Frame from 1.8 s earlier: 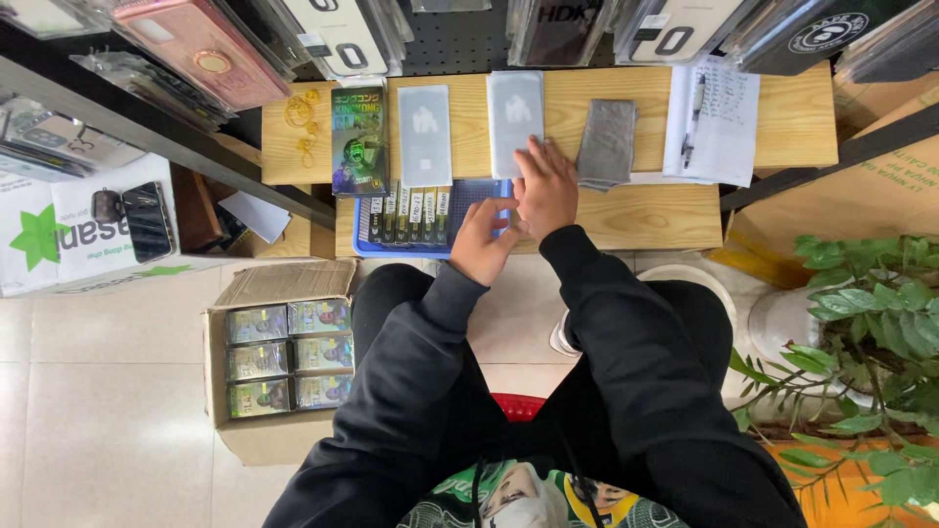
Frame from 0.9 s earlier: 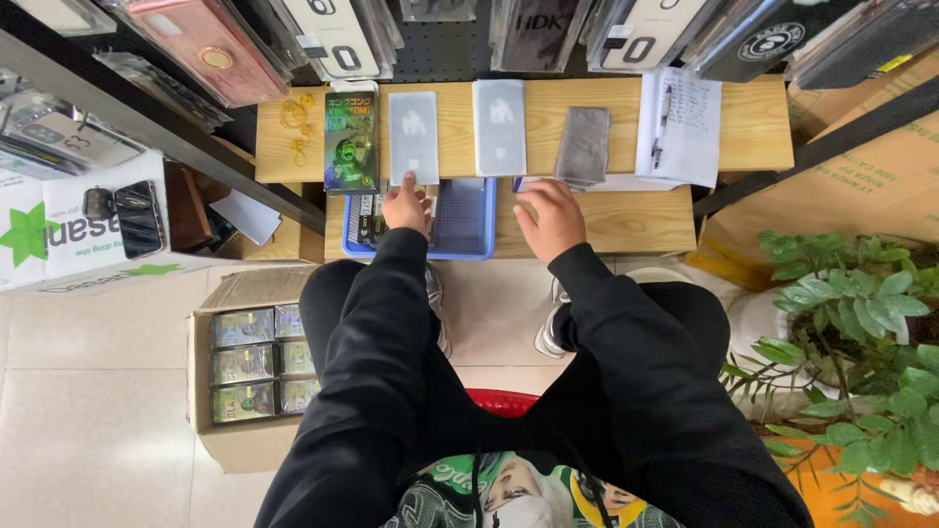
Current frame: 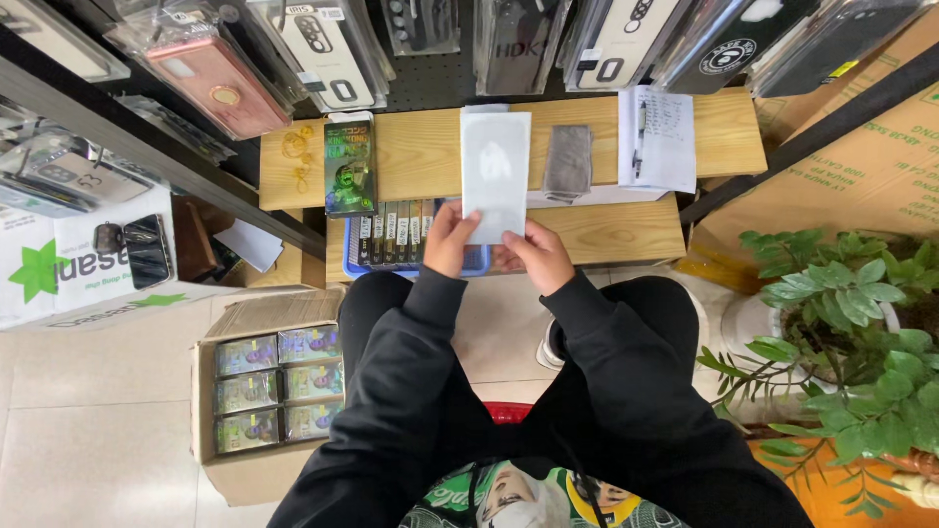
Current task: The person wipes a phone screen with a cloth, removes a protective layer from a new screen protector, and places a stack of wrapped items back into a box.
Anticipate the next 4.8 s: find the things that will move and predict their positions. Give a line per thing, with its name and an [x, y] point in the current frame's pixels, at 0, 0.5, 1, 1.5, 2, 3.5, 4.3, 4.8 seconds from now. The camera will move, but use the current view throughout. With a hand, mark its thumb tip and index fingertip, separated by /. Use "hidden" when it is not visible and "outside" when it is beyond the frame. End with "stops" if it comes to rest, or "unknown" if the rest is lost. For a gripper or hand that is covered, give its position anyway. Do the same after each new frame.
white translucent sleeve: [494, 177] [458, 213] [463, 226] [470, 236] [469, 238] [541, 307] [527, 325] [514, 331]
black screen protector with gorilla logo: hidden hidden hidden [462, 174] [457, 174] [569, 227] [542, 253] [518, 268]
left hand: [478, 210]/[476, 205] [408, 193]/[481, 183] [412, 192]/[488, 187] [442, 196]/[507, 204] [420, 208]/[503, 213] [521, 265]/[582, 292] [507, 245]/[576, 263] [490, 225]/[553, 246]
right hand: [503, 234]/[500, 234] [485, 264]/[484, 267] [477, 273]/[485, 293] [483, 289]/[485, 292] [488, 306]/[485, 291] [622, 205]/[562, 165] [592, 198]/[544, 171] [555, 215]/[516, 194]

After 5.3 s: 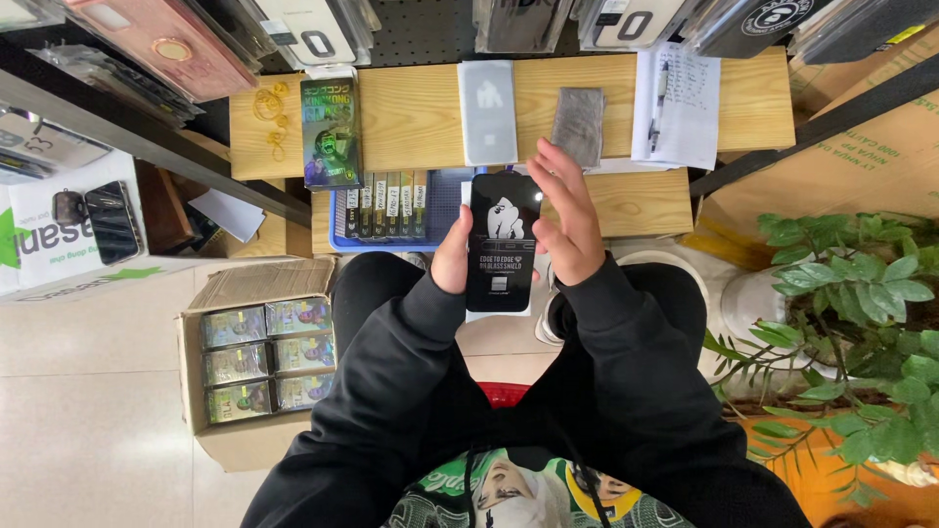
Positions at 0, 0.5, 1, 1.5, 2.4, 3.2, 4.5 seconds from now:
white translucent sleeve: [494, 312] [470, 296] [441, 286] [445, 290] [445, 290] [476, 306] [473, 315]
black screen protector with gorilla logo: [502, 242] [478, 225] [443, 205] [451, 211] [447, 210] [478, 230] [493, 250]
left hand: [461, 201]/[531, 214] [432, 184]/[484, 176] [386, 165]/[469, 158] [405, 174]/[475, 167] [394, 174]/[473, 162] [436, 189]/[503, 189] [475, 203]/[515, 198]
right hand: [532, 228]/[522, 163] [485, 261]/[468, 205] [455, 306]/[433, 254] [473, 283]/[457, 226] [453, 320]/[428, 270] [500, 273]/[487, 199] [490, 261]/[486, 192]

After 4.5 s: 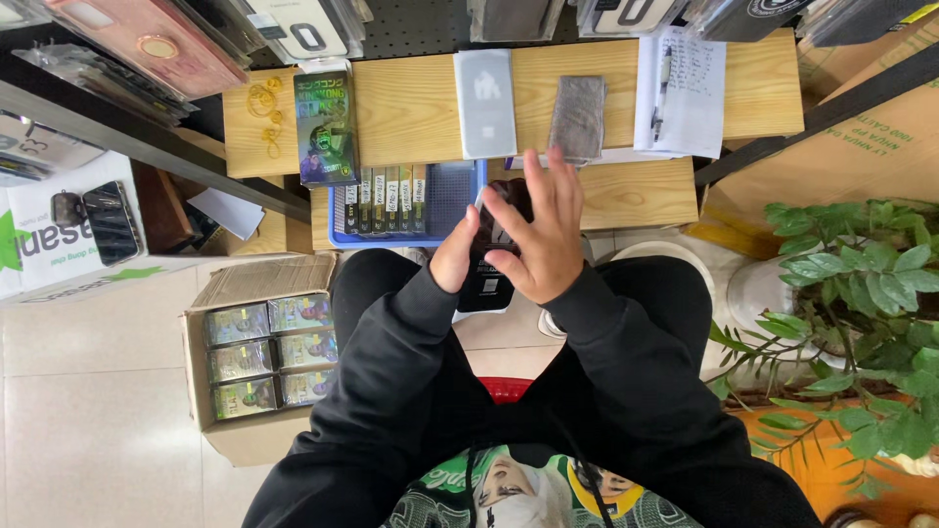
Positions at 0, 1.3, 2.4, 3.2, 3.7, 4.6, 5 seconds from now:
white translucent sleeve: [472, 312] [468, 311] [469, 290] [440, 259] [453, 255] [450, 259] [447, 262]
black screen protector with gorilla logo: [491, 246] [487, 239] [446, 214] [408, 198] [423, 197] [418, 198] [415, 199]
left hand: [473, 199]/[514, 193] [450, 193]/[494, 189] [399, 177]/[468, 164] [351, 175]/[368, 142] [362, 172]/[375, 139] [355, 175]/[380, 138] [351, 173]/[381, 138]
right hand: [488, 259]/[483, 189] [518, 221]/[524, 157] [493, 261]/[475, 204] [484, 283]/[464, 235] [476, 294]/[454, 245] [491, 278]/[465, 240] [496, 274]/[472, 235]

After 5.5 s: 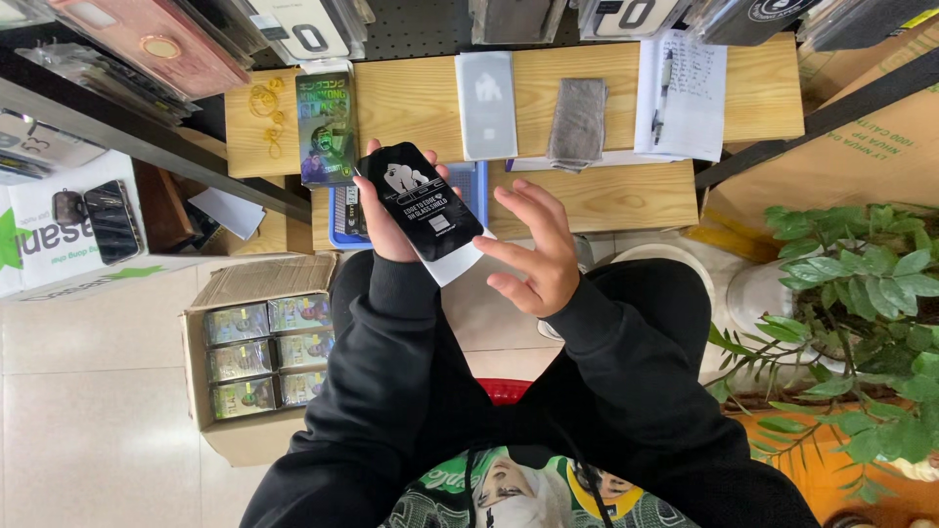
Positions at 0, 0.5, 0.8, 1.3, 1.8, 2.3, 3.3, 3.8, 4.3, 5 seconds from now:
white translucent sleeve: [453, 263] [440, 256] [459, 264] [481, 257] [488, 242] [494, 227] [494, 227] [455, 294] [448, 303] [470, 312]
black screen protector with gorilla logo: [420, 201] [434, 204] [460, 210] [496, 235] [502, 242] [504, 239] [501, 239] [447, 215] [456, 221] [474, 236]
left hand: [357, 177]/[381, 140] [386, 178]/[384, 143] [431, 187]/[422, 145] [462, 211]/[481, 161] [507, 234]/[507, 173] [515, 248]/[498, 167] [506, 251]/[487, 169] [392, 163]/[472, 146] [401, 176]/[472, 157] [434, 177]/[499, 187]
right hand: [493, 280]/[474, 242] [472, 311]/[448, 265] [477, 284]/[450, 239] [496, 258]/[475, 211] [507, 235]/[494, 191] [533, 217]/[514, 173] [535, 206]/[519, 166] [468, 311]/[438, 255] [460, 303]/[430, 257] [511, 253]/[505, 181]

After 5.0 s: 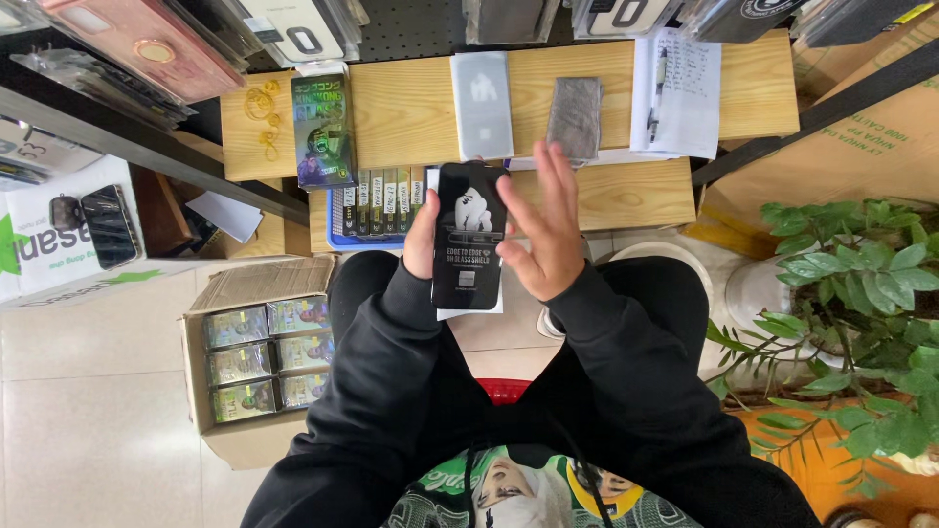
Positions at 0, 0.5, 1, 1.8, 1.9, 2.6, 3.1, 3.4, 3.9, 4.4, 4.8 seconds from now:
white translucent sleeve: [467, 311] [444, 308] [455, 322] [489, 221] [489, 214] [465, 223] [479, 230] [483, 233] [484, 237] [484, 242] [486, 245]
black screen protector with gorilla logo: [469, 235] [462, 226] [488, 255] [496, 222] [505, 211] [558, 220] [547, 234] [544, 233] stops
left hand: [428, 176]/[494, 186] [417, 182]/[481, 167] [473, 207]/[507, 199] [498, 223]/[489, 165] [510, 227]/[487, 164] [449, 196]/[458, 181] [487, 199]/[502, 194] [486, 206]/[501, 202] [483, 211]/[500, 204] [485, 213]/[500, 224] [487, 215]/[499, 228]
right hand: [506, 250]/[499, 180] [455, 315]/[424, 262] [492, 254]/[481, 189] [508, 216]/[518, 161] [511, 216]/[518, 161] [613, 163]/[550, 142] [603, 184]/[529, 165] [598, 179]/[529, 160] [587, 185]/[520, 162] stops

